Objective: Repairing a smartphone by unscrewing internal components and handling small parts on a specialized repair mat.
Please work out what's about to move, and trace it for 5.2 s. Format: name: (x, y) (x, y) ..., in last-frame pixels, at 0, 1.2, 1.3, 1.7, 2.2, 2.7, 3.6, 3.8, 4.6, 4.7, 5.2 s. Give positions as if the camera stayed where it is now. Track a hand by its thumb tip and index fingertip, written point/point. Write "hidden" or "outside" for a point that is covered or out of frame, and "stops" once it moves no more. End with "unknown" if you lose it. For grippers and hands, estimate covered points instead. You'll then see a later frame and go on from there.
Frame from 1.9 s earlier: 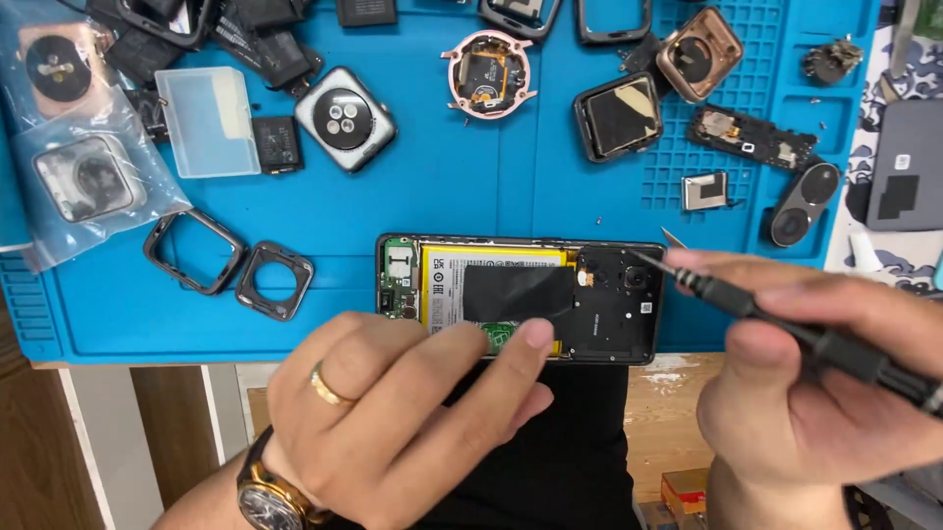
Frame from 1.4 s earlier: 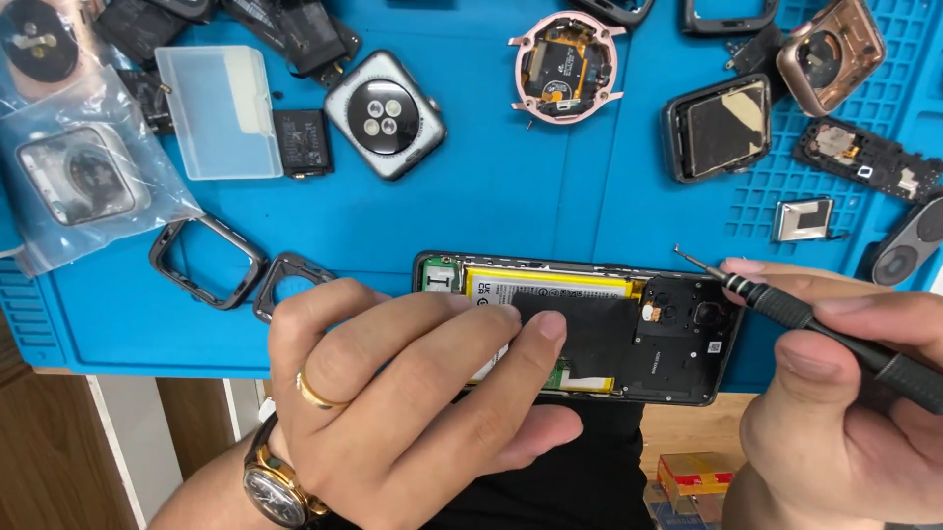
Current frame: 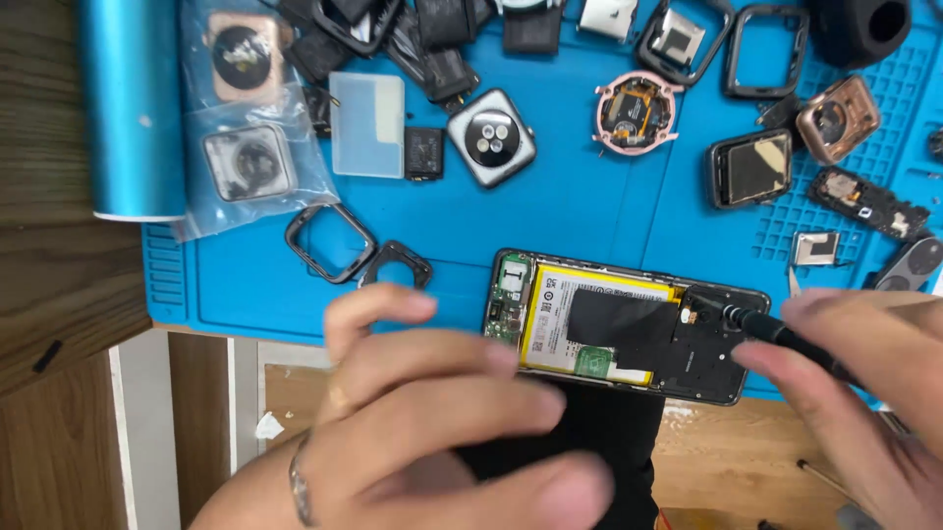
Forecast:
black precision screwdriver: (803, 346) (932, 397) (938, 400) (889, 361) (891, 384) (888, 353) (876, 353) (863, 364) (919, 385) (919, 384) (852, 358)
left hand: (579, 498)/(594, 485) (619, 412)/(609, 325) (617, 419)/(603, 330) (627, 434)/(605, 327) (628, 430)/(603, 325) (624, 437)/(593, 325) (626, 420)/(609, 317) (628, 420)/(608, 316) stops

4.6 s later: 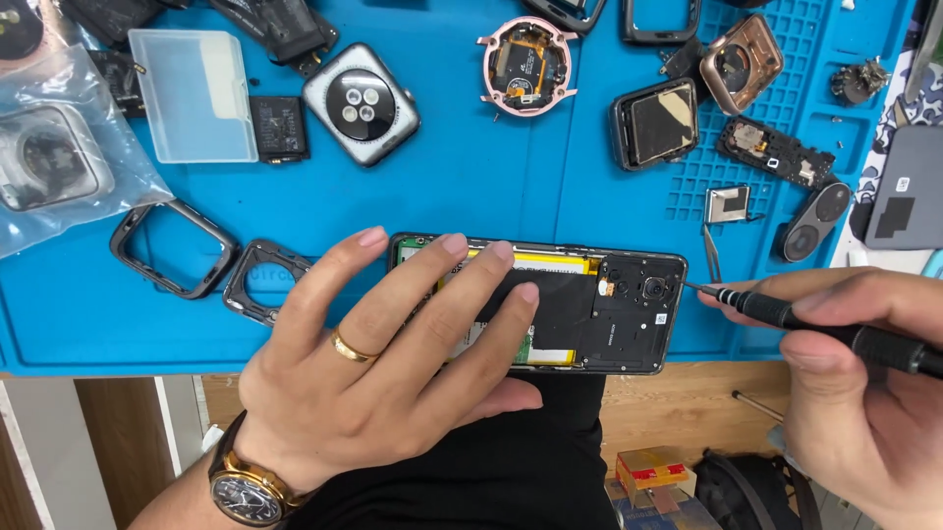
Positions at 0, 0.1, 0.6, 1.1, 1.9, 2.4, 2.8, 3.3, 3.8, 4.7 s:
black precision screwdriver: (832, 330) (832, 329) (772, 306) (824, 294) (806, 345) (779, 337) hidden hidden hidden (836, 378)
opened smartphone with exposed battery: (536, 303) (538, 302) (537, 306) (537, 301) (538, 303) (539, 301) (541, 305) (413, 271) (426, 278) (531, 293)
left hand: (557, 399)/(522, 292) (560, 399)/(522, 291) (561, 400)/(528, 291) (548, 389)/(522, 287) (555, 385)/(525, 291) (554, 383)/(526, 290) (560, 388)/(539, 289) (403, 343)/(409, 251) (423, 359)/(434, 252) (551, 376)/(521, 282)
right hand: (788, 332)/(805, 299) (785, 330)/(803, 299) (790, 366)/(785, 302) (838, 330)/(825, 311) (800, 394)/(793, 330) (827, 382)/(781, 330) unknown

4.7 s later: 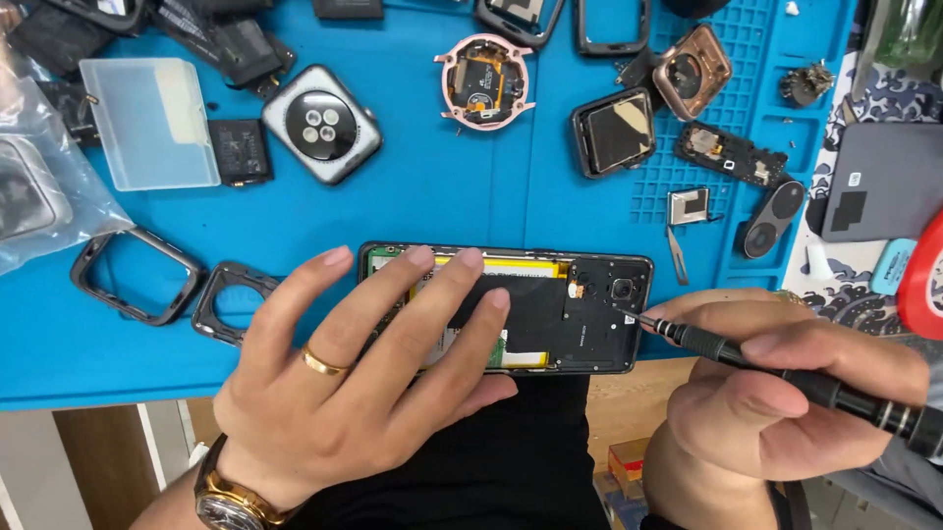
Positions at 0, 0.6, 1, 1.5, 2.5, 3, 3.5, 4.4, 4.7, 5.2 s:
black precision screwdriver: (788, 375) (751, 365) (777, 350) (768, 353) (726, 372) (782, 388) (760, 385) (675, 370) (672, 365) (693, 368)
opened smartphone with exposed battery: (504, 308) (492, 315) (473, 323) (478, 321) (496, 316) (492, 318) (497, 321) (501, 315) (500, 319) (491, 322)
left hand: (526, 387)/(494, 298) (513, 394)/(485, 306) (492, 407)/(468, 317) (498, 407)/(477, 314) (521, 403)/(492, 312) (513, 407)/(490, 310) (520, 403)/(500, 310) (517, 398)/(500, 311) (513, 400)/(496, 310) (495, 358)/(484, 313)
right hand: (782, 393)/(783, 340) (703, 402)/(734, 308) (755, 393)/(788, 328) (757, 434)/(749, 328) (760, 475)/(743, 359) (757, 444)/(802, 414) (720, 456)/(758, 338) (725, 463)/(680, 349) (717, 475)/(663, 360) unknown

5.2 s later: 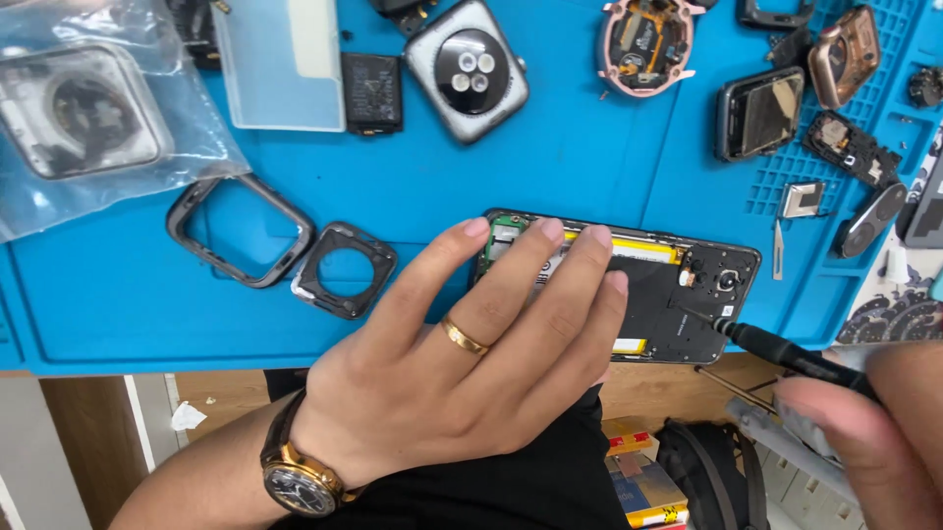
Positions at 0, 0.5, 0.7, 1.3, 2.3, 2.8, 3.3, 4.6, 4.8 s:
black precision screwdriver: (767, 348) (792, 353) (786, 361) (714, 395) (718, 403) (698, 380) outside (889, 407) outside
opened smartphone with exposed battery: (616, 287) (600, 287) (595, 294) (601, 287) (598, 289) (608, 304) (604, 287) stops
black phone speaker cover module: (852, 149) (852, 149) (852, 149) (852, 149) (852, 149) (852, 149) (852, 149) (813, 266) (731, 417)
left hand: (615, 326)/(610, 277) (616, 368)/(608, 284) (612, 388)/(604, 289) (621, 381)/(606, 281) (609, 371)/(600, 282) (617, 399)/(605, 301) (602, 354)/(621, 276) (664, 469)/(642, 329) outside/(671, 456)

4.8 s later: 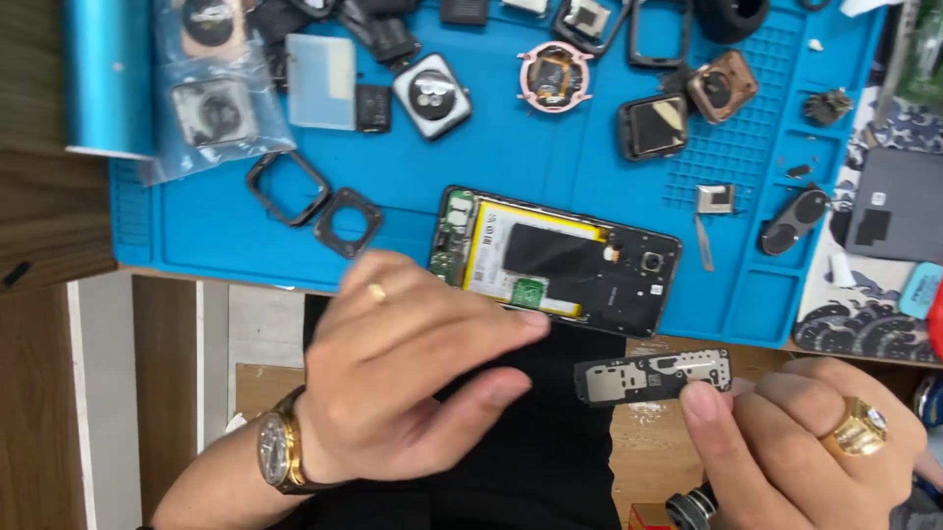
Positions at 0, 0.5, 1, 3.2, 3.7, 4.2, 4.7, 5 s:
black precision screwdriver: (697, 505) (526, 516) hidden (544, 219) (539, 230) (554, 229) (587, 235) hidden
opened smartphone with exposed battery: (554, 261) (554, 261) (554, 261) (537, 255) (531, 256) (531, 258) (543, 254) (543, 254)
black phone speaker cover module: (653, 377) (429, 456) (490, 424) (439, 234) (432, 235) (435, 231) (453, 242) (472, 363)
left hand: (519, 374)/(534, 330) (419, 455)/(437, 440) (397, 475)/(412, 395) (417, 315)/(425, 264) (404, 308)/(420, 272) (393, 295)/(425, 261) (422, 291)/(413, 261) (348, 335)/(353, 307)
right hand: (685, 403)/(678, 386) (483, 455)/(471, 416) (631, 441)/(588, 406) (541, 223)/(508, 189) (543, 234)/(508, 193) (555, 239)/(526, 202) (569, 287)/(563, 272) (654, 398)/(606, 358)

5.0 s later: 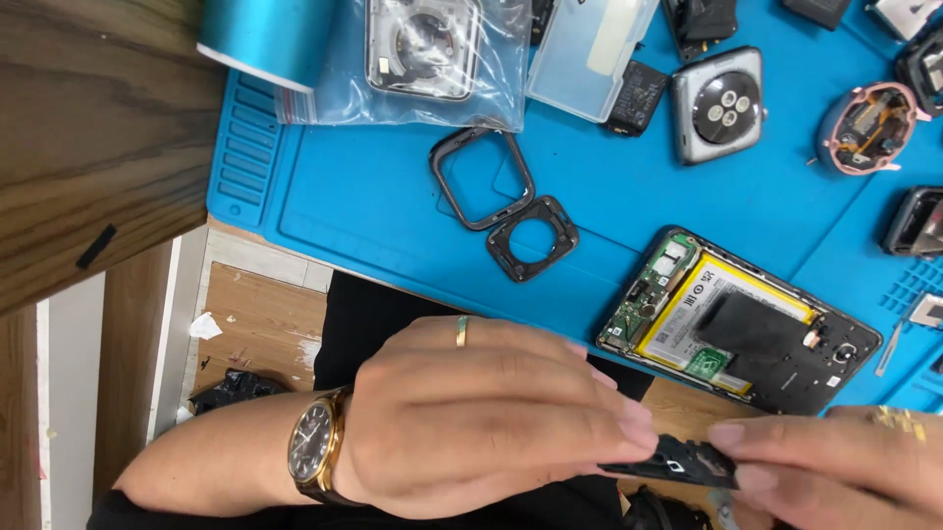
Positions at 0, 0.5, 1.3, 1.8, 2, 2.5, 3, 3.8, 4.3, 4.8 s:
black precision screwdriver: hidden hidden (729, 441) (707, 401) (708, 401) (705, 385) (689, 368) (703, 367) (707, 364) (693, 470)
black phone speaker cover module: (670, 462) (643, 515) (676, 321) (660, 276) (656, 288) (656, 280) (662, 274) (650, 273) stops
left hand: (607, 453)/(636, 428) outside (648, 382)/(648, 278) (635, 334)/(652, 281) (623, 326)/(649, 279) (625, 319)/(657, 261) (615, 313)/(657, 261) (618, 312)/(630, 289) (560, 342)/(605, 302) (593, 351)/(635, 315)
right hand: (767, 483)/(713, 420) (724, 506)/(695, 443) (621, 396)/(726, 255) (653, 378)/(705, 240) (654, 394)/(703, 243) (631, 366)/(711, 236) (637, 360)/(699, 234) (651, 367)/(698, 228) (638, 342)/(685, 228) (656, 422)/(701, 345)

